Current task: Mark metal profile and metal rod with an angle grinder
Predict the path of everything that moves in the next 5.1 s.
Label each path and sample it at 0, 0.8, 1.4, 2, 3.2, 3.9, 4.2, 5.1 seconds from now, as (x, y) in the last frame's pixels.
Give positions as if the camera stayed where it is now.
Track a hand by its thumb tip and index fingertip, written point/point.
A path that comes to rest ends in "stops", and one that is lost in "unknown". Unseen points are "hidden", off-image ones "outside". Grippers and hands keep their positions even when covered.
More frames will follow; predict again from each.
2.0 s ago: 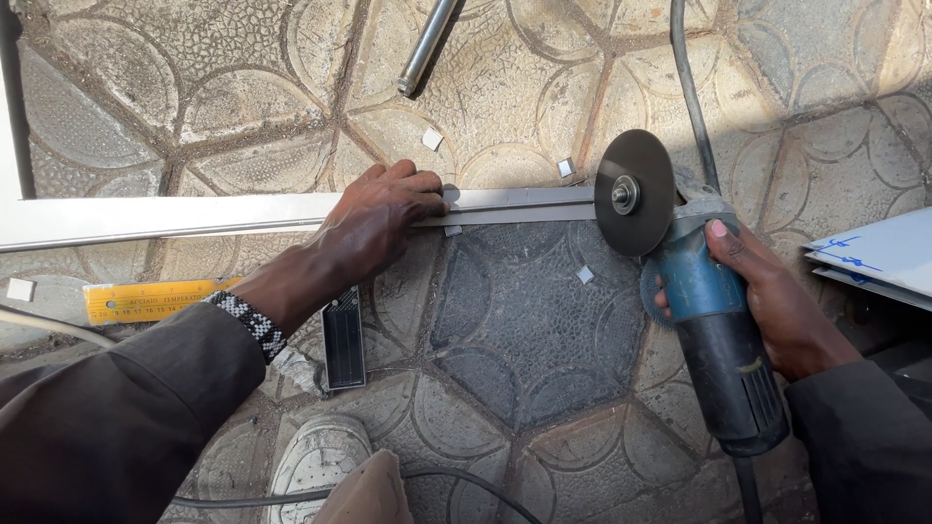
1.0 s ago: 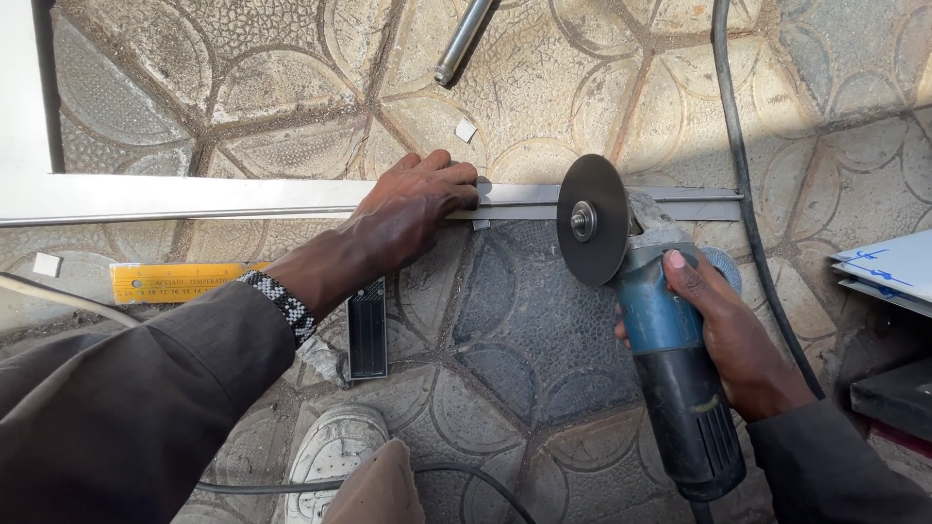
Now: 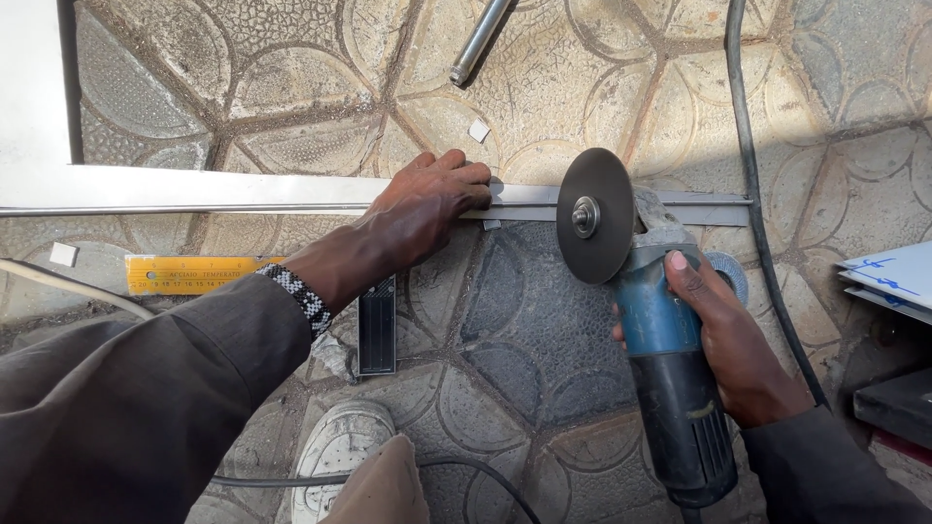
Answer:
blue and black angle grinder: (658, 320) (656, 324) (757, 411) (801, 434) (776, 432) (761, 429) (751, 429) (747, 438)
long thin metal rod: (335, 205) (340, 208) (376, 211) (429, 210) (465, 206) (464, 193) (456, 196) (451, 196)
left hand: (454, 208)/(483, 211) (456, 211)/(494, 212) (488, 206)/(495, 210) (465, 226)/(488, 204) (410, 200)/(414, 181) (451, 188)/(437, 184) (435, 191)/(419, 198) (377, 196)/(396, 197)
right hand: (673, 257)/(637, 267) (668, 264)/(637, 265) (825, 373)/(717, 364) (884, 401)/(760, 398) (853, 407)/(737, 396) (835, 402)/(724, 384) (823, 399)/(711, 381) (817, 410)/(707, 398)

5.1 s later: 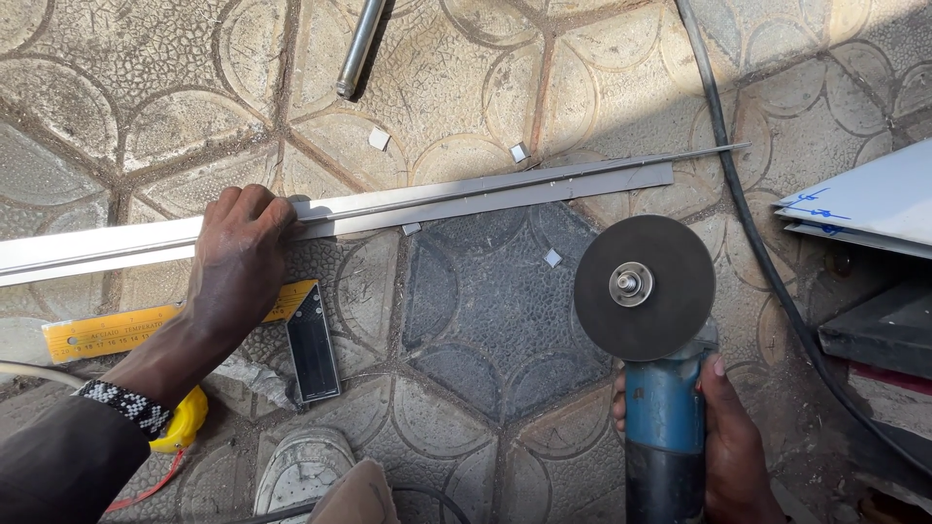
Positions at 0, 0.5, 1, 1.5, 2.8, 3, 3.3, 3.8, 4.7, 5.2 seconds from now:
blue and black angle grinder: (663, 397) (656, 392) (647, 389) (650, 392) (666, 265) (661, 269) (657, 268) (650, 268) (584, 290) (586, 298)
left hand: (266, 229)/(283, 227) (302, 217)/(288, 226) (311, 215)/(298, 225) (293, 214)/(298, 222) (301, 216)/(299, 233) (308, 218)/(301, 234) (302, 216)/(302, 234) stops
right hand: (717, 357)/(625, 365) (708, 351)/(621, 356) (700, 348)/(614, 353) (703, 350)/(618, 350) (680, 199)/(637, 226) (670, 204)/(638, 220) (667, 203)/(634, 217) (664, 208)/(626, 205) (588, 227)/(560, 236) (595, 235)/(562, 238)

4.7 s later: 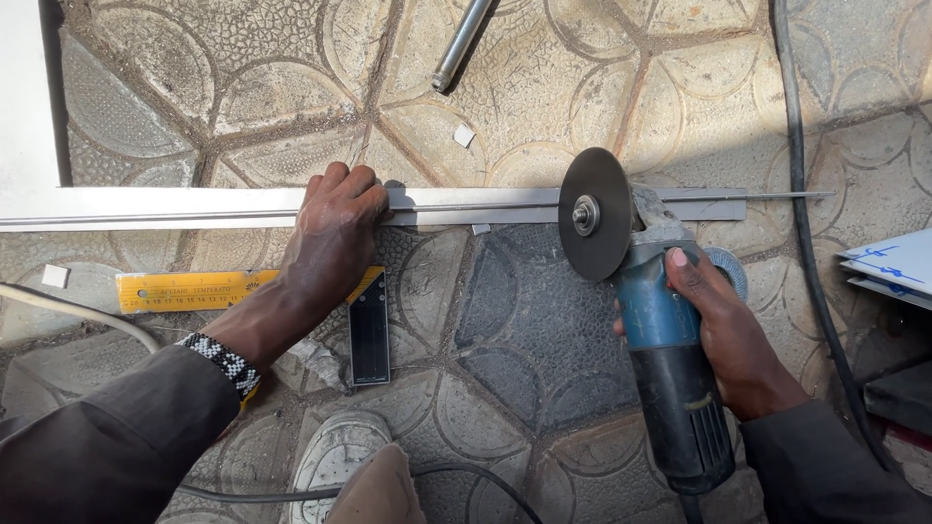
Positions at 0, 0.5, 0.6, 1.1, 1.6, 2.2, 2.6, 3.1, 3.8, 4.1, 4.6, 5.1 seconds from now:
blue and black angle grinder: (657, 316) (657, 324) (651, 327) (634, 319) (632, 315) (673, 424) (696, 431) (692, 426) (691, 419) (689, 415) (693, 409) (726, 374)
long thin metal rod: (415, 208) (415, 207) (415, 207) (414, 209) (410, 210) (425, 205) (458, 197) (480, 194) (485, 194) (489, 194) (481, 196) (478, 200)
left hand: (376, 201)/(378, 215) (373, 200)/(378, 215) (367, 200)/(378, 214) (367, 204)/(379, 216) (368, 204)/(375, 219) (393, 197)/(404, 213) (454, 194)/(465, 216) (463, 196)/(510, 188) (428, 203)/(477, 189) (432, 202)/(466, 197) (432, 194)/(454, 200) (407, 212)/(450, 207)
right hand: (675, 254)/(636, 257) (682, 264)/(637, 260) (678, 260)/(632, 272) (651, 253)/(618, 259) (646, 252)/(617, 257) (711, 382)/(653, 371) (742, 390)/(680, 375) (733, 383)/(671, 379) (736, 378)/(670, 364) (732, 372)/(668, 366) (741, 366)/(671, 353) (784, 324)/(724, 303)

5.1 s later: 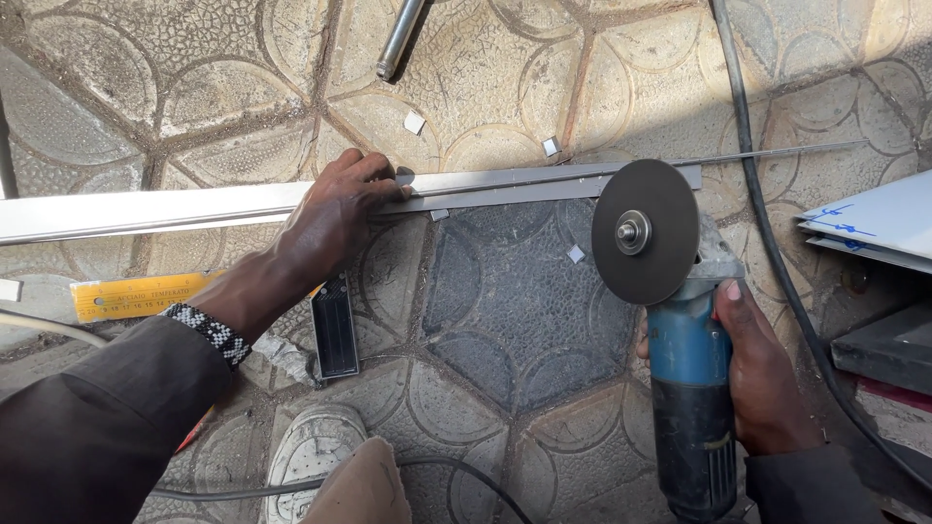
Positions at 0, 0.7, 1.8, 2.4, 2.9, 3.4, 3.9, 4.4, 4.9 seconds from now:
blue and black angle grinder: (686, 344) (697, 282) (639, 293) (614, 289) (604, 292) (596, 292) (589, 286) (650, 349) (658, 390)
long thin metal rod: (437, 194) (432, 197) (439, 198) (441, 199) (436, 201) (438, 200) (440, 201) (451, 193) (456, 187)
left hand: (368, 210)/(409, 202) (382, 213)/(408, 211) (403, 216)/(414, 211) (377, 218)/(414, 212) (383, 215)/(411, 212) (375, 217)/(411, 213) (394, 217)/(415, 214) (332, 216)/(361, 202) (372, 188)/(392, 202)
right hand: (733, 289)/(681, 276) (716, 215)/(671, 232) (649, 226)/(615, 237) (619, 223)/(586, 232) (608, 230)/(580, 233) (597, 229)/(568, 234) (592, 225)/(571, 230) (684, 302)/(630, 296) (698, 346)/(648, 333)

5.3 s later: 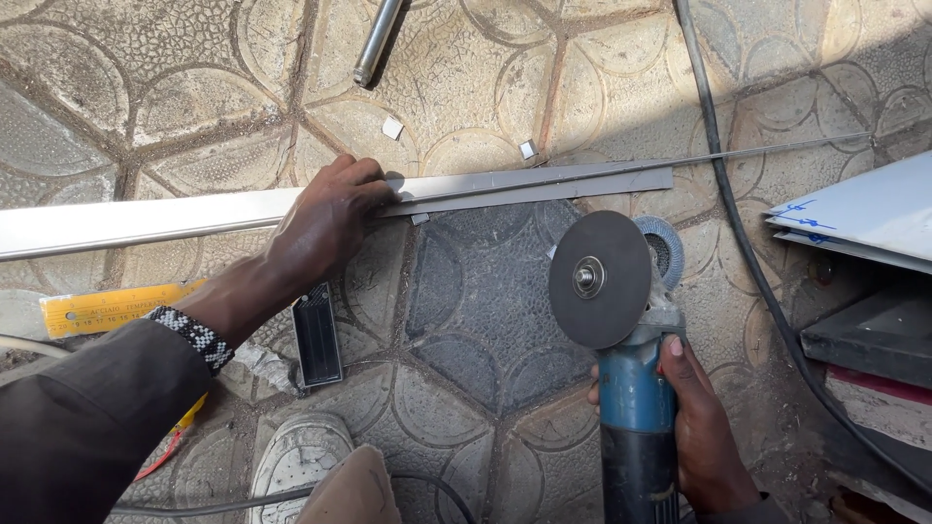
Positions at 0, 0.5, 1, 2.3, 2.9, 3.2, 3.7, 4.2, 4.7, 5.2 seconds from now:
blue and black angle grinder: (635, 383) (626, 376) (593, 411) (565, 461) stops
long thin metal rod: (441, 196) (461, 205) (445, 217) hidden (320, 264) (302, 261) (307, 268) (314, 260) (361, 231) (349, 238)
left hand: (385, 208)/(398, 208) (313, 222)/(328, 203) (259, 244)/(274, 224) unknown
right hand: (672, 339)/(618, 340) (694, 366)/(593, 377) (574, 492)/(606, 463) (585, 214)/(574, 187) (698, 275)/(735, 232) (669, 268)/(662, 239) (625, 241)/(610, 223) (511, 278)/(493, 272) (439, 305)/(428, 271) (423, 316)/(413, 281)

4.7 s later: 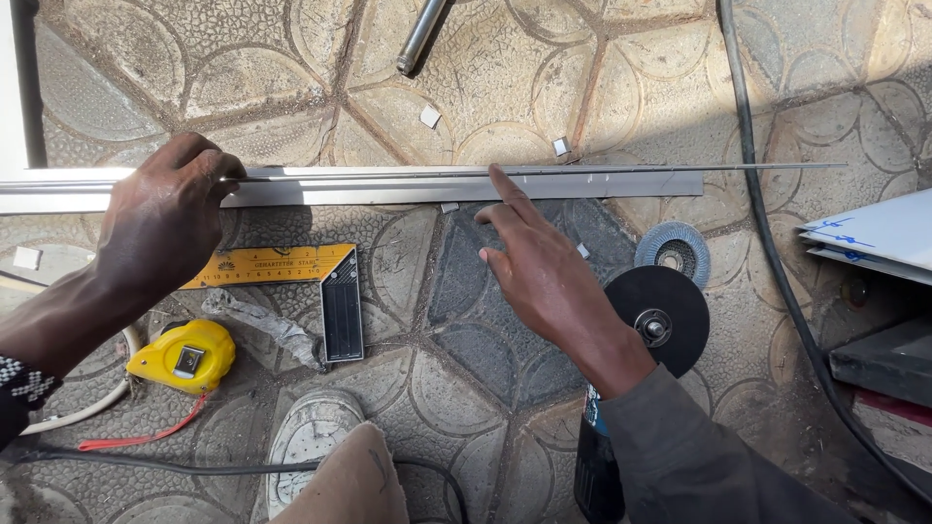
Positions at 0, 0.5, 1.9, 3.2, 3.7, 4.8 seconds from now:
blue and black angle grinder: (600, 408) (600, 408) (600, 408) (627, 389) (640, 363) (758, 428)
long thin metal rod: (415, 175) (397, 190) (467, 178) (337, 182) (357, 173) (325, 237)
left hand: (228, 175)/(238, 178) (256, 196)/(285, 187) (272, 186)/(270, 188) (129, 182)/(129, 187) (640, 481)/(617, 415) (384, 239)/(400, 253)
right hand: (482, 258)/(474, 224) (463, 271)/(455, 239) (530, 181)/(548, 176) (649, 413)/(647, 393) (637, 373)/(629, 364) (817, 396)/(716, 396)

